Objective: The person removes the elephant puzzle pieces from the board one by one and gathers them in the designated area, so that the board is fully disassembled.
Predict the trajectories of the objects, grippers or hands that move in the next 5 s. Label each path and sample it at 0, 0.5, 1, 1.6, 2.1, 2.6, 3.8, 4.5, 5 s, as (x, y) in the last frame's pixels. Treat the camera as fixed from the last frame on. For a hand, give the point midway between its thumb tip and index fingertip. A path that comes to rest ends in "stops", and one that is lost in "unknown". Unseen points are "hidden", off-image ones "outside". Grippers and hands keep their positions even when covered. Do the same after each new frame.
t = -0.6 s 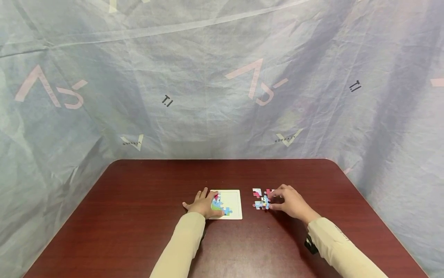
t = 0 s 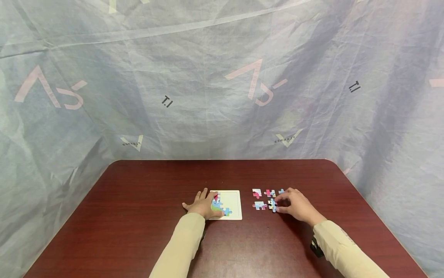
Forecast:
right hand: (277, 207) (278, 207) (265, 203) (240, 205) (233, 208) (231, 212) stops

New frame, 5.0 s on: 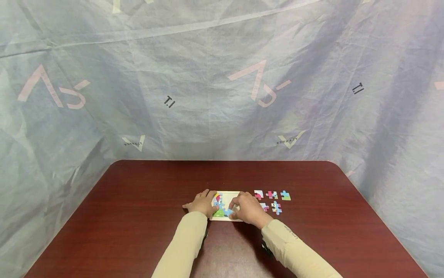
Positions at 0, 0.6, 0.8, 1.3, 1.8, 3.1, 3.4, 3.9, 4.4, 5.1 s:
green and blue edge puzzle piece: (228, 212) (230, 209) (231, 209) (230, 209) (241, 204) (289, 201) (291, 206) stops
right hand: (232, 214) (236, 210) (235, 211) (235, 211) (246, 205) (293, 203) (296, 207) (294, 210) (286, 205) (254, 198)

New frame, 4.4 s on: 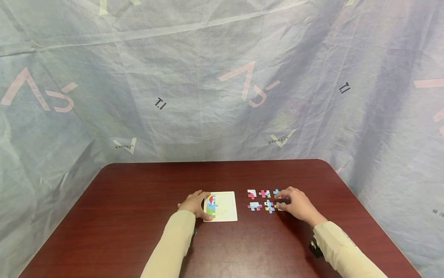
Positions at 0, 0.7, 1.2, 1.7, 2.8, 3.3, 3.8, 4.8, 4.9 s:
yellow and pink corner puzzle piece: (212, 198) (212, 198) (212, 198) (212, 198) (212, 198) (214, 199) (219, 198) (245, 205) (247, 207)
right hand: (278, 203) (247, 198) (229, 200) (220, 202) (217, 203) (219, 202) (224, 198) (250, 207) (252, 208)

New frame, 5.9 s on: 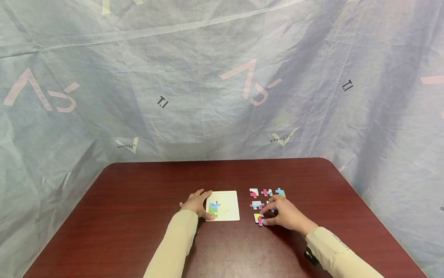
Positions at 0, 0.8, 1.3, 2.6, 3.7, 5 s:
light blue edge puzzle piece: (214, 205) (214, 205) (214, 205) (214, 205) (216, 199) (226, 203)
right hand: (264, 220) (257, 209) (246, 205) (221, 204) (223, 200) (232, 204)

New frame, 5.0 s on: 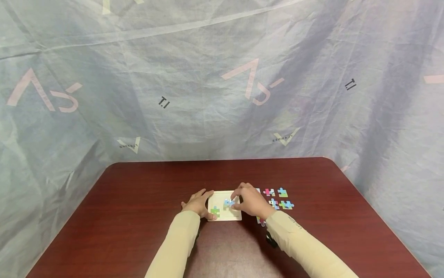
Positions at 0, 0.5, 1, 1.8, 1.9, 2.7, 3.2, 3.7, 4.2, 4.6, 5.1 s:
light blue edge puzzle piece: (228, 203) (242, 202) (257, 203) (277, 215) (277, 216) (278, 220) stops
right hand: (234, 204) (247, 203) (261, 204) (280, 217) (281, 218) (269, 213) (248, 209) (228, 212) (221, 213) (223, 213) (230, 210)

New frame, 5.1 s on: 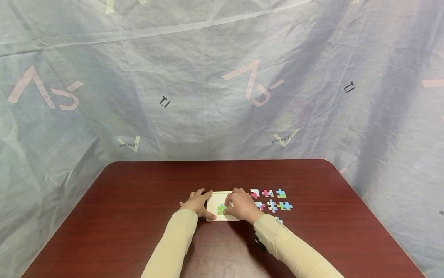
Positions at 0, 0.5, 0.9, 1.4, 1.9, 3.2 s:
green corner puzzle piece: (222, 210) (223, 211) (225, 209) (235, 206) (256, 203) (289, 217)
right hand: (228, 210) (228, 213) (230, 211) (240, 207) (261, 204) (293, 220)

